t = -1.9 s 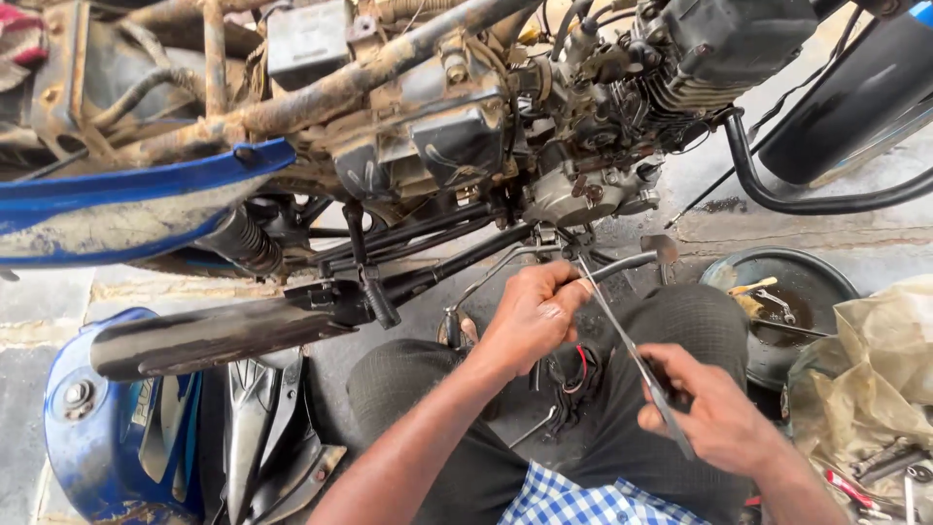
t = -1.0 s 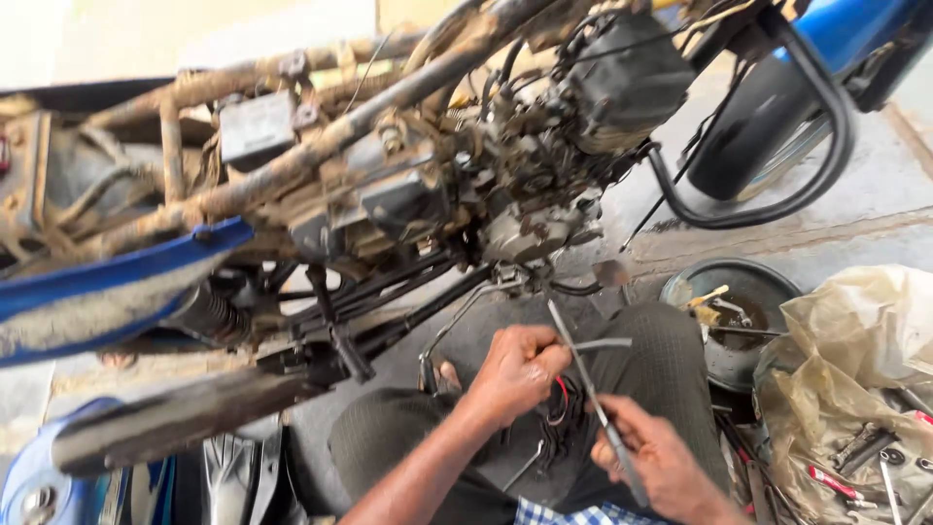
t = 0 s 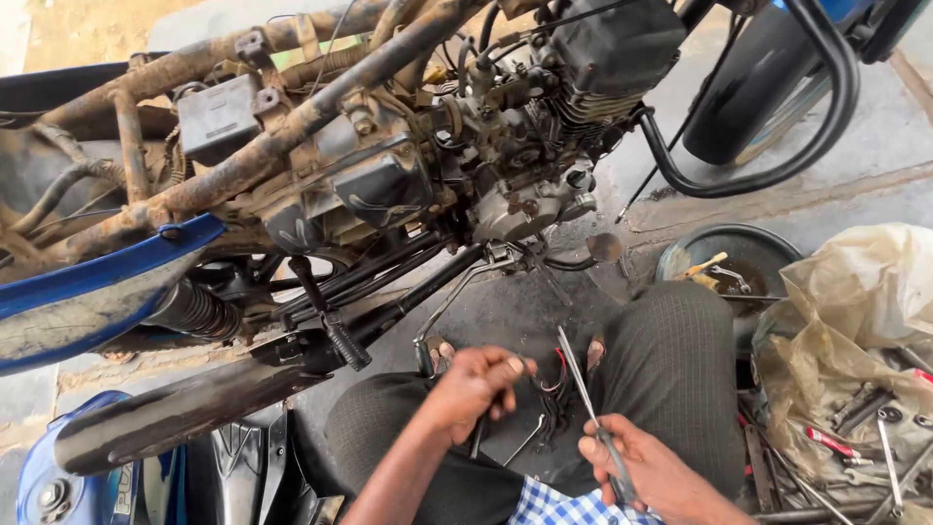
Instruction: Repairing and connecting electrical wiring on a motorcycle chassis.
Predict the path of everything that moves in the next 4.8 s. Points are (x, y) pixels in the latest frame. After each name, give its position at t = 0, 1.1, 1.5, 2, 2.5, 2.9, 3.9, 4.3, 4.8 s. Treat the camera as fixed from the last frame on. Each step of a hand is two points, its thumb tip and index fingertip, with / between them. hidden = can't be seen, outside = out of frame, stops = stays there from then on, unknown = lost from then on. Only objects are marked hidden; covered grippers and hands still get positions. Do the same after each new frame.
black insulating sleeve tube: (480, 429) (640, 83) (588, 73) (559, 38) (592, 37) (599, 32) (634, 27) (668, 3) outside
left hand: (521, 374)/(531, 382) (634, 64)/(621, 70) (630, 84)/(622, 65) (568, 28)/(570, 35) (585, 34)/(592, 38) (610, 20)/(608, 26) (672, 4)/outside outside outside
right hand: (583, 439)/(583, 439) (647, 125)/(662, 88) (664, 98)/(643, 49) outside outside (712, 6)/outside outside outside outside

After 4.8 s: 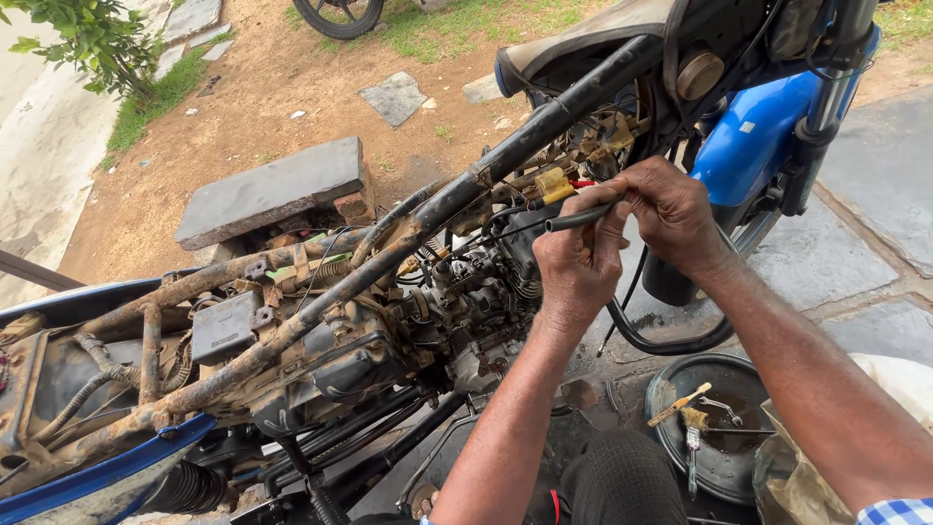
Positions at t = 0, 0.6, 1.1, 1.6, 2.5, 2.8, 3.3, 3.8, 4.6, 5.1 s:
black insulating sleeve tube: (586, 216) (662, 219) (649, 204) (680, 194) (668, 199) (658, 203) (680, 203) (679, 189) (658, 186) (624, 178)
yellow connector with red and white wires: (554, 185) (555, 184) (559, 183) (563, 180) (568, 179) (571, 178) (575, 178) (574, 176) (581, 172) (564, 171)
left hand: (621, 207)/(614, 191) (644, 211)/(641, 193) (610, 198)/(615, 191) (606, 179)/(610, 181) (597, 181)/(600, 180) (601, 178)/(601, 177) (605, 179)/(601, 180) (602, 183)/(600, 188) (613, 166)/(608, 172) (639, 222)/(617, 199)
right hand: (623, 188)/(614, 182) (613, 217)/(628, 164) (627, 194)/(633, 180) (640, 194)/(645, 183) (618, 185)/(632, 181) (617, 192)/(636, 176) (649, 188)/(654, 184) (642, 182)/(648, 174) (656, 209)/(671, 178) (641, 207)/(636, 186)

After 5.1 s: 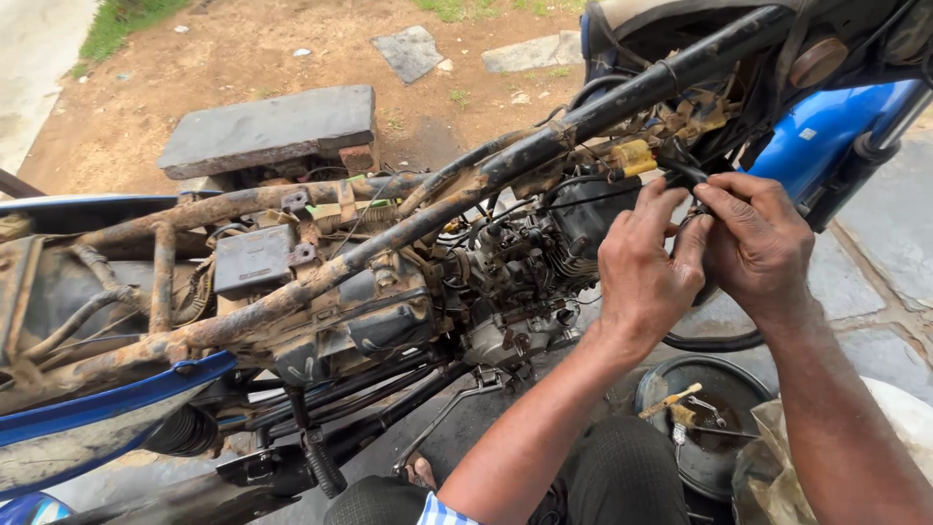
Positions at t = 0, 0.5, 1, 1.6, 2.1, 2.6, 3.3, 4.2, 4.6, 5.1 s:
left hand: (705, 223)/(685, 195) (675, 211)/(668, 201) (643, 205)/(647, 202) (630, 189)/(633, 185) (629, 182)/(631, 180) (631, 181)/(624, 165) (624, 174)/(622, 166) (599, 171)/(611, 195) (590, 181)/(594, 190) (595, 197)/(581, 173)
right hand: (702, 207)/(703, 185) (680, 227)/(689, 187) (678, 212)/(684, 209) (639, 184)/(642, 175) (635, 180)/(636, 174) (636, 174)/(639, 164) (633, 171)/(635, 160) (621, 185)/(611, 159) (619, 187)/(595, 173) (608, 181)/(595, 167)

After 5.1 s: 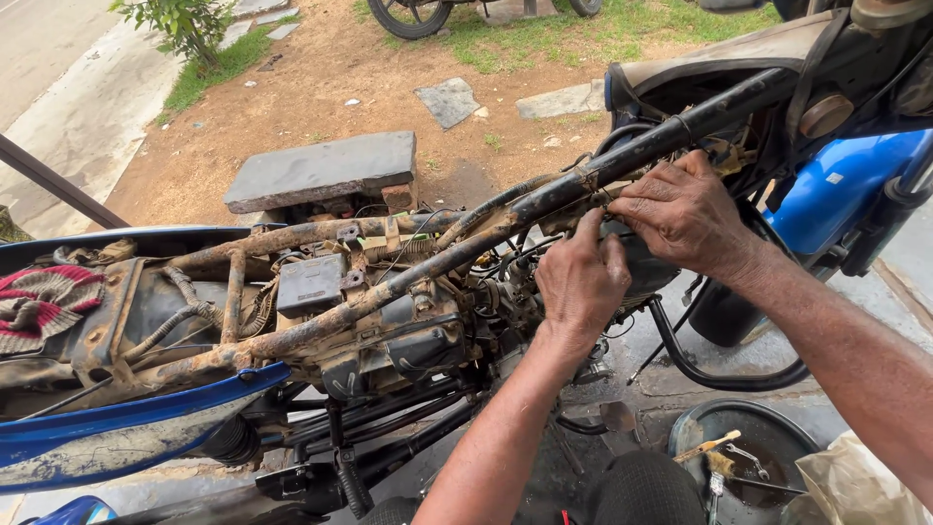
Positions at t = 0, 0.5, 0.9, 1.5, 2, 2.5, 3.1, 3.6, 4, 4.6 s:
left hand: (612, 234)/(600, 212) (609, 215)/(605, 222) (601, 210)/(606, 206) (601, 213)/(616, 218) (608, 236)/(595, 214) (602, 226)/(601, 222) (604, 223)/(598, 227) (596, 218)/(602, 225) (596, 233)/(590, 212) (605, 215)/(607, 216)
right hand: (626, 219)/(613, 206) (628, 218)/(611, 207) (615, 221)/(607, 200) (638, 221)/(636, 203) (630, 217)/(626, 203) (629, 217)/(625, 208) (628, 214)/(620, 209) (631, 218)/(620, 211) (621, 222)/(616, 211) (634, 221)/(626, 213)

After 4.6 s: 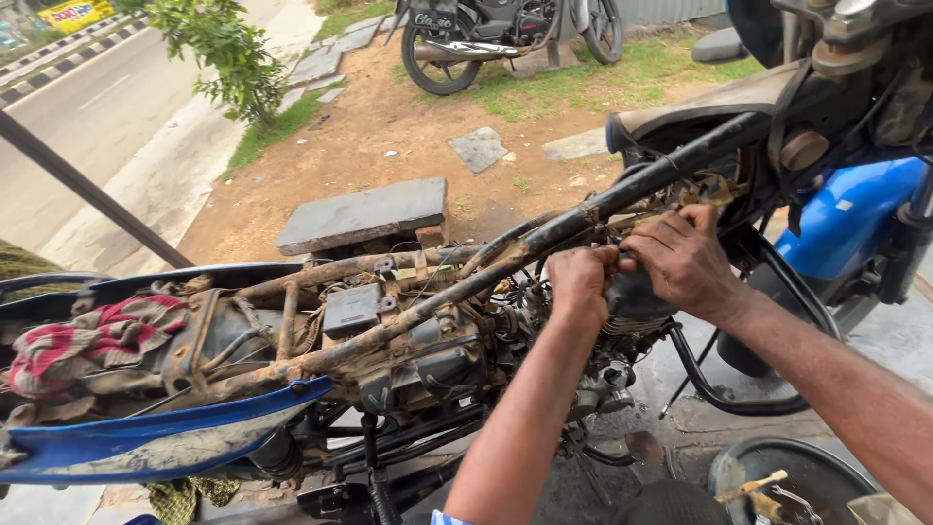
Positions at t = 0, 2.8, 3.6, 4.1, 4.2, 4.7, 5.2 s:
yellow connector with red and white wires: hidden (660, 217) (660, 227) (664, 224) (664, 228) (662, 243) (660, 226)
left hand: (614, 250)/(616, 251) (625, 231)/(629, 230) (627, 226)/(645, 224) (623, 227)/(643, 230) (623, 226)/(645, 229) (629, 232)/(651, 225) (627, 234)/(649, 227)

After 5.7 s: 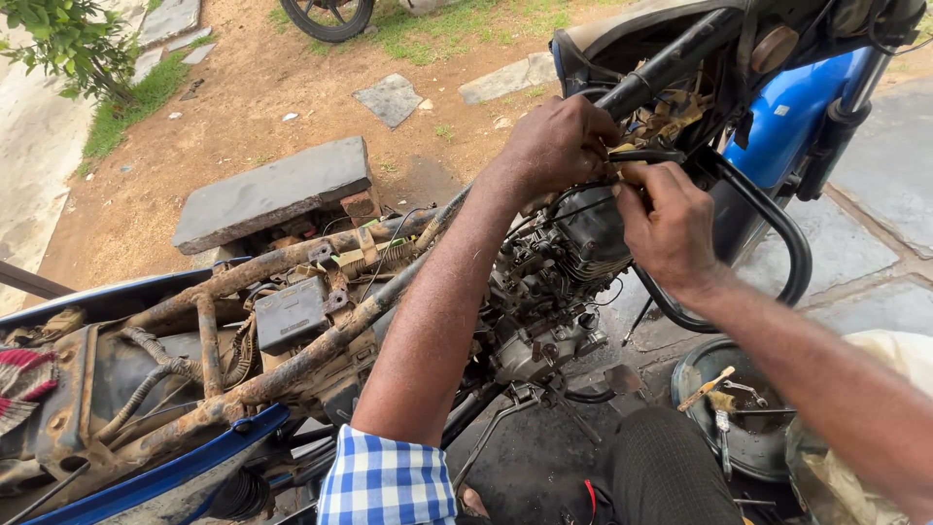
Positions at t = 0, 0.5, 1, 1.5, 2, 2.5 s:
yellow connector with red and white wires: (622, 150) (626, 146) (624, 142) (614, 141) (605, 140) (604, 140)
left hand: (592, 153)/(616, 139) (590, 155)/(613, 143) (588, 156)/(611, 138) (596, 159)/(611, 116) stops
right hand: (609, 188)/(617, 182) (606, 173)/(611, 166) (601, 170)/(610, 155) (615, 152)/(621, 147) (614, 171)/(612, 157) (614, 160)/(613, 150)

